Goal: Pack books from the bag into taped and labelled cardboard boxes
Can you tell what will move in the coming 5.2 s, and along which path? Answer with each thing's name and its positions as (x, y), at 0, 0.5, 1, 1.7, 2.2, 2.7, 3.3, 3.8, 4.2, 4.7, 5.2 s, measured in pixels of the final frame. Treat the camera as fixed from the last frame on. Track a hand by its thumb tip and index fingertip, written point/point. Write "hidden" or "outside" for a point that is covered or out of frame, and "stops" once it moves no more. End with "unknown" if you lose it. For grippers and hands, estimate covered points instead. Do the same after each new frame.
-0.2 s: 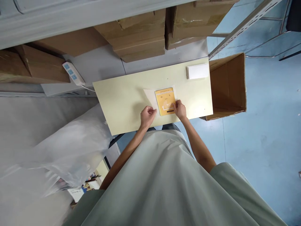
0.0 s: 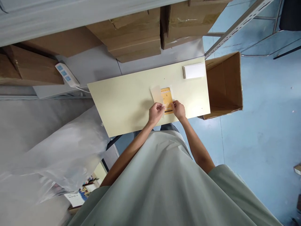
small orange book: (166, 100) (163, 100) (164, 101) (154, 103) (117, 111) (114, 111) stops
translucent white wrapping sheet: (159, 99) (163, 98) (164, 100) (152, 103) (114, 111) stops
left hand: (164, 107)/(162, 107) (171, 105)/(172, 106) (156, 106)/(154, 102) (147, 106)/(147, 106) (111, 115)/(112, 115) (106, 114)/(107, 113) (99, 140)/(100, 136) (97, 181)/(98, 175) outside/(95, 219) (112, 225)/outside outside
right hand: (172, 103)/(172, 104) (171, 99)/(173, 103) (174, 100)/(173, 102) (164, 103)/(164, 104) (129, 109)/(129, 112) (126, 110)/(127, 113) (119, 125)/(121, 127) (112, 158)/(117, 156) (103, 206)/(109, 198) outside outside

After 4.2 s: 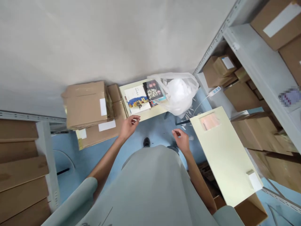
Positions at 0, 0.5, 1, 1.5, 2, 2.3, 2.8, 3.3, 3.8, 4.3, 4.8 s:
small cardboard box with white labels: (86, 104) (85, 105) (85, 106) (79, 105) (82, 88) (153, 114) (231, 150) (251, 163) (244, 157) (239, 155) (242, 155)
left hand: (138, 120)/(140, 118) (97, 126)/(94, 109) (94, 126)/(98, 115) (87, 119)/(93, 116) (43, 98)/(53, 99) (126, 107)/(131, 105) (220, 135)/(212, 131) (246, 150)/(234, 142) (231, 145)/(233, 141) (234, 142)/(228, 141) (237, 140)/(229, 139)
right hand: (173, 131)/(172, 133) (128, 131)/(131, 134) (122, 136)/(126, 138) (122, 138)/(124, 140) (143, 131)/(146, 133) (189, 141)/(193, 135) (251, 174)/(243, 170) (270, 190)/(257, 182) (258, 179)/(246, 174) (257, 174)/(244, 167) (263, 173)/(248, 165)

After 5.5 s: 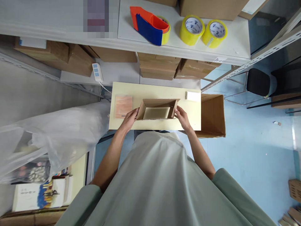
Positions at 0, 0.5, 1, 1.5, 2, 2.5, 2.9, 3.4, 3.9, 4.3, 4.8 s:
left hand: (139, 108)/(144, 108) (145, 110)/(143, 108) (147, 110)/(143, 107) (142, 110)/(140, 108) (144, 113)/(139, 107) (145, 114)/(144, 109) (145, 112)/(143, 109) (146, 111)/(143, 110) (143, 106)/(141, 105) (142, 107)/(141, 106) (146, 102)/(145, 101)
right hand: (175, 108)/(173, 104) (172, 111)/(171, 107) (170, 111)/(171, 106) (174, 110)/(173, 108) (173, 111)/(173, 108) (173, 112)/(172, 109) (174, 110)/(172, 110) (173, 109)/(173, 110) (169, 106)/(171, 107) (169, 106)/(171, 108) (174, 101)/(174, 102)

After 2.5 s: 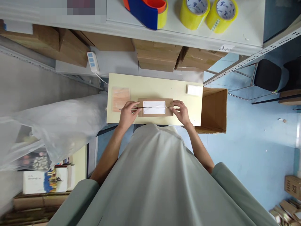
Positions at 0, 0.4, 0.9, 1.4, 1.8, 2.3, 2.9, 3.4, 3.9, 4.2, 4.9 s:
small cardboard box with white labels: (155, 107) (155, 108) (156, 108) (156, 104) (156, 104) (158, 98) stops
orange and blue tape dispenser: (146, 11) (146, 11) (146, 11) (146, 11) (146, 11) (146, 11) (146, 11) (144, 7) (141, 18) (139, 63) (144, 93)
left hand: (141, 109)/(140, 104) (141, 107)/(140, 104) (142, 105)/(140, 104) (139, 101)/(138, 100) (138, 101)/(137, 100) (142, 96)/(141, 96) (143, 95)/(141, 95) (123, 36)/(125, 36) (102, 58)/(109, 60) (80, 61)/(89, 56) (87, 75)/(99, 82)
right hand: (170, 108)/(170, 105) (171, 105)/(170, 105) (170, 105)/(171, 105) (166, 101)/(169, 102) (166, 101)/(169, 103) (172, 96)/(172, 97) (170, 94)/(171, 96) (138, 14)/(145, 0) (130, 23)/(144, 14) (128, 71)/(142, 61) (135, 103)/(141, 85)

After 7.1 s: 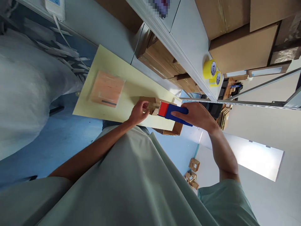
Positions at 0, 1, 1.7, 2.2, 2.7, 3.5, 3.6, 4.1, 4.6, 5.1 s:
small cardboard box with white labels: (156, 107) (160, 108) (160, 109) (160, 108) (159, 109) (158, 109) (158, 109) (159, 109) (172, 113) (173, 115)
orange and blue tape dispenser: (174, 113) (180, 116) (175, 112) (171, 111) (173, 113) (180, 115) (178, 115) (173, 116) (184, 108) (197, 55)
left hand: (149, 110)/(149, 104) (153, 112)/(154, 105) (150, 111)/(152, 103) (159, 121)/(164, 101) (156, 116)/(163, 102) (153, 117)/(162, 103) (153, 118)/(162, 103) (154, 117)/(162, 103) (171, 115)/(177, 102) (200, 97)/(207, 82)
right hand: (170, 111)/(183, 117) (177, 115)/(187, 118) (174, 112)/(178, 112) (174, 112)/(173, 109) (176, 113)/(176, 111) (181, 116)/(183, 116) (179, 115)/(180, 115) (173, 117)/(174, 118) (186, 110)/(187, 111) (201, 66)/(202, 59)

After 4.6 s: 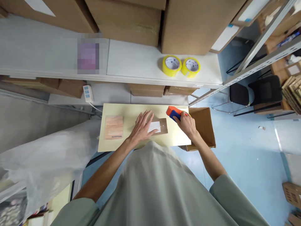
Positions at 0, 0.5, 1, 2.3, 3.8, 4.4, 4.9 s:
orange and blue tape dispenser: (176, 114) (140, 65) (135, 65) stops
left hand: (157, 129)/(156, 113) (148, 101)/(146, 84) (132, 117)/(129, 108) (137, 128)/(137, 132) (135, 124)/(136, 126) (134, 126)/(132, 129) (133, 125)/(131, 129)
right hand: (175, 116)/(181, 116) (141, 73)/(143, 66) (140, 71)/(142, 63) unknown

